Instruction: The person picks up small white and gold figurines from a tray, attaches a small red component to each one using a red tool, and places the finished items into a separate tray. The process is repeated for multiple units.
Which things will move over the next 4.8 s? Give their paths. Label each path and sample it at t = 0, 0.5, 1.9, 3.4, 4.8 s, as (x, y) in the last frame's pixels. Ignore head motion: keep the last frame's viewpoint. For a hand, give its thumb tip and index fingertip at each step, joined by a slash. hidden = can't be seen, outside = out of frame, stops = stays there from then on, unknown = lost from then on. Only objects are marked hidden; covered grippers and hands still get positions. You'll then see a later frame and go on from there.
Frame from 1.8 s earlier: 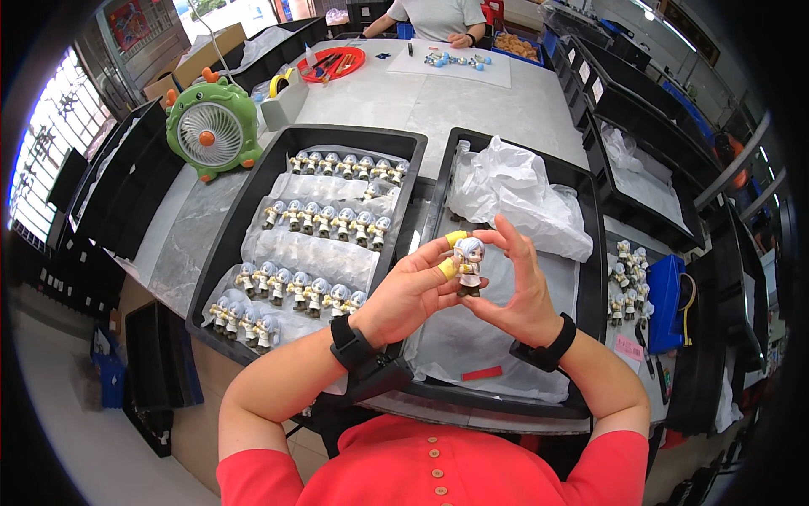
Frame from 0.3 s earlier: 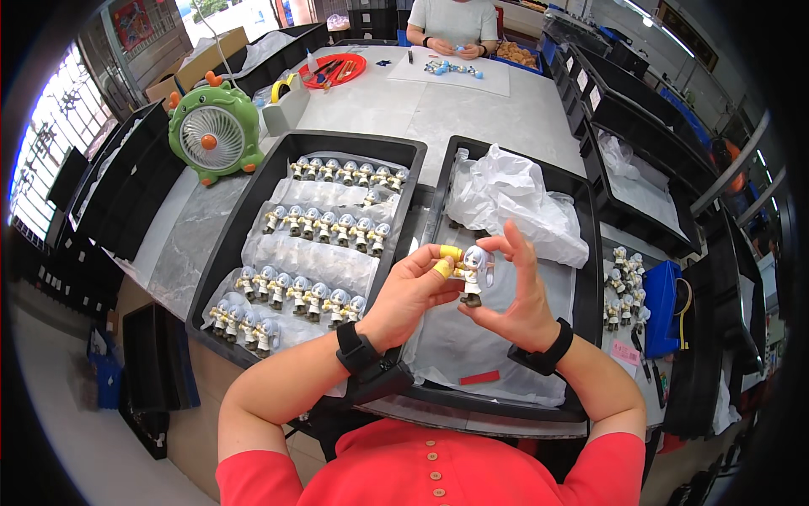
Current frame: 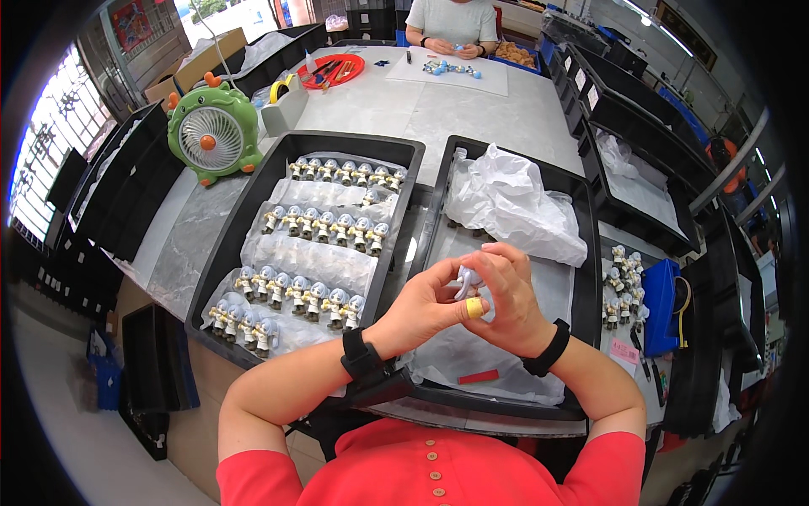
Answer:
white and gold figurine: (468, 286) (464, 279) (460, 268) (468, 271) hidden
left hand: (479, 294)/(481, 269) (476, 297)/(479, 268) (437, 243)/(471, 249) (469, 284)/(467, 235) (286, 344)/(300, 319)
right hand: (462, 307)/(470, 253) (460, 306)/(472, 244) (462, 306)/(472, 243) (470, 296)/(486, 224) (486, 279)/(499, 217)

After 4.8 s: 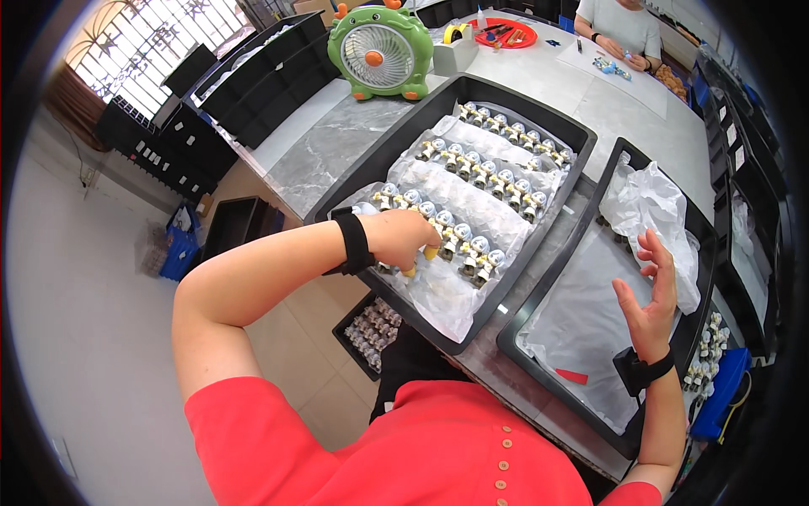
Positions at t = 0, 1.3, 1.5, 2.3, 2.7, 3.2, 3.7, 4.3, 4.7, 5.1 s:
white and gold figurine: hidden hidden hidden (615, 262) (609, 265) (607, 269) (608, 267) (605, 270) (598, 263) (597, 260)
crumpled white tissue paper: (654, 221) (654, 221) (676, 220) (653, 228) stops
left hand: (404, 272)/(426, 253) (555, 330)/(579, 306) (594, 349)/(610, 333) (595, 279)/(593, 244) (604, 285)/(610, 236) (601, 274)/(604, 234) (597, 259)/(598, 233) (603, 265)/(605, 240) (598, 255)/(590, 239) (595, 247)/(586, 239)
right hand: (619, 283)/(652, 230) (620, 271)/(623, 249) (637, 242)/(659, 206) (604, 292)/(638, 217) (594, 298)/(641, 228) (589, 303)/(642, 229) (590, 302)/(645, 227) (587, 306)/(642, 229) (594, 299)/(623, 240) (611, 287)/(615, 252)

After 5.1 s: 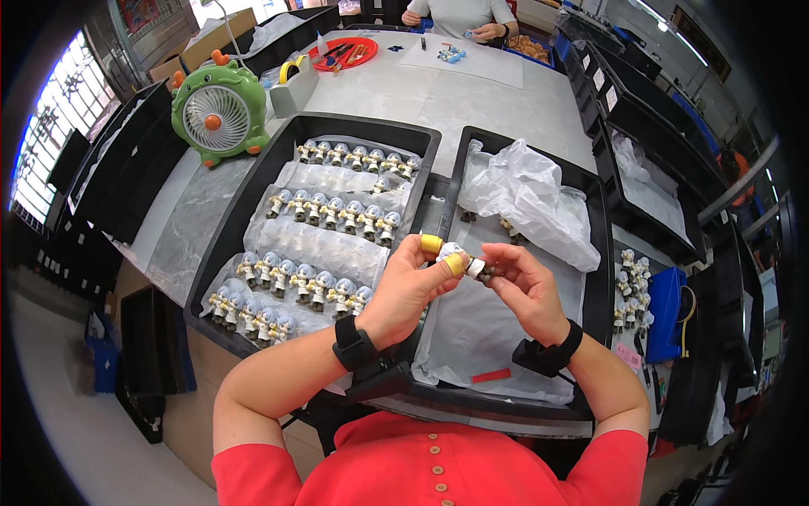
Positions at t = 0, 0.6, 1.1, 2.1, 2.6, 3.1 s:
white and gold figurine: (466, 263) (468, 270) (468, 271) (453, 272) (450, 269) (451, 278)
left hand: (457, 254)/(449, 247) (461, 260)/(448, 249) (458, 261)/(452, 244) (435, 259)/(449, 236) (434, 262)/(451, 234) (435, 269)/(455, 242)
right hand: (492, 283)/(484, 248) (503, 268)/(493, 261) (500, 272)/(492, 259) (634, 352)/(632, 348) (578, 344)/(585, 328) (586, 334)/(589, 324)

